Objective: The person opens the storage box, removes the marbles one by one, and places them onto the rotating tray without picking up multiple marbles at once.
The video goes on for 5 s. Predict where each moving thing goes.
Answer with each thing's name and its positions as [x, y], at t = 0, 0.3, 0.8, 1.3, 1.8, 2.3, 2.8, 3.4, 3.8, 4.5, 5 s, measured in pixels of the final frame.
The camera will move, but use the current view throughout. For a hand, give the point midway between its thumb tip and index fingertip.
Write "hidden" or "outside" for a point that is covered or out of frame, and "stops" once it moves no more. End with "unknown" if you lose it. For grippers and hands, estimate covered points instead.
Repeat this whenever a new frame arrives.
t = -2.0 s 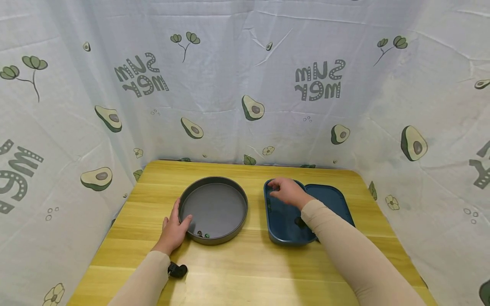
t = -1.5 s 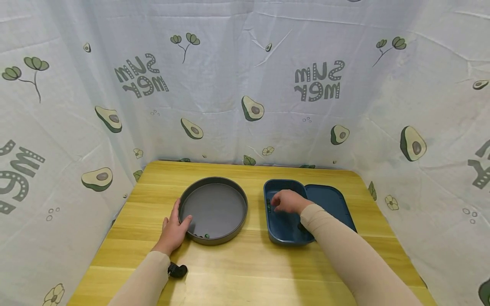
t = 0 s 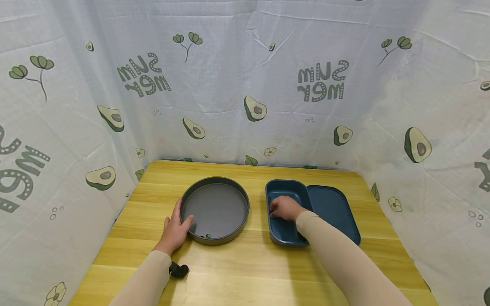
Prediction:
dark glass marble: hidden hidden hidden hidden [273, 208] [274, 201] [262, 199] [245, 205] [233, 209] [229, 212] [232, 213]
right hand: [279, 217] [279, 217] [280, 218] [280, 218] [281, 215] [282, 202] [272, 199] [255, 203] [246, 208] [241, 211] [241, 212]

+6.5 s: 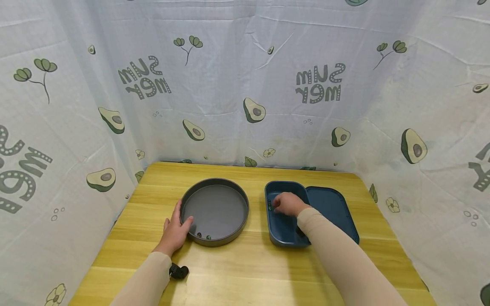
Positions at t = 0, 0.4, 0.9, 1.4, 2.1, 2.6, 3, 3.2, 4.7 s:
green glass marble: hidden hidden hidden hidden hidden hidden [272, 209] [272, 209] [252, 197]
right hand: [282, 212] [279, 212] [278, 213] [278, 214] [278, 214] [278, 214] [278, 214] [279, 214] [259, 201]

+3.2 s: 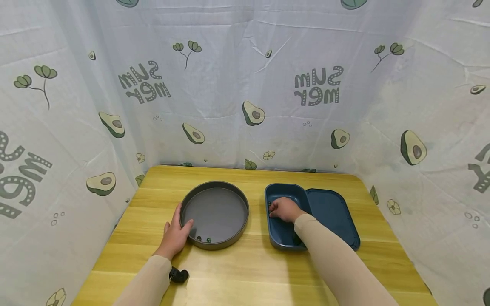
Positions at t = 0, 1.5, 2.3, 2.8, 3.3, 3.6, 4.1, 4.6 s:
green glass marble: [270, 212] [249, 200] [228, 208] [224, 210] [222, 211] [212, 234] stops
right hand: [279, 216] [259, 203] [239, 213] [236, 214] [235, 214] [236, 213] [256, 194] [279, 196]

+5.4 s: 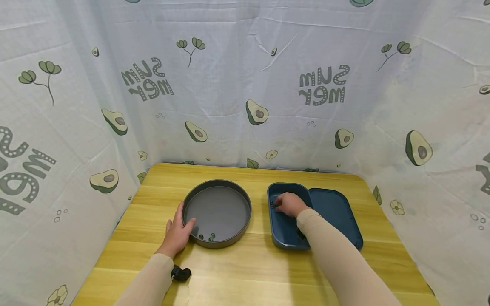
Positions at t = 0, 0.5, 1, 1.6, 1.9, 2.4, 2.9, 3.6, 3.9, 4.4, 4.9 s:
dark green glass marble: hidden hidden hidden hidden [273, 208] [274, 205] [273, 199] [253, 203] [244, 207] [237, 211] [237, 213]
right hand: [284, 210] [280, 211] [280, 211] [280, 212] [280, 212] [282, 209] [280, 201] [260, 205] [251, 209] [244, 215] [243, 217]

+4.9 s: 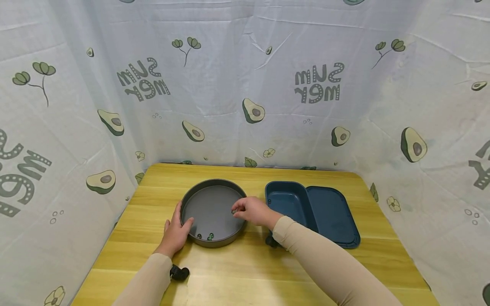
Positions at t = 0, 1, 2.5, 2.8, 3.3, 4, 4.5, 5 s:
dark green glass marble: [233, 212] [216, 232] stops
right hand: [241, 216] [240, 216] [285, 204] [283, 203] [278, 204] stops

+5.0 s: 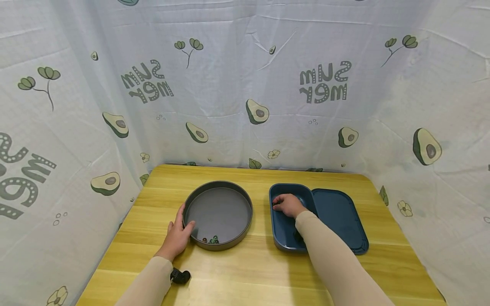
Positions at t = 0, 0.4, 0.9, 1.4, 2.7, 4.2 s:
dark glass marble: [273, 205] [274, 204] [274, 202] [275, 194] [239, 210] [218, 239]
right hand: [282, 208] [283, 208] [283, 205] [283, 198] [247, 214] [249, 209]

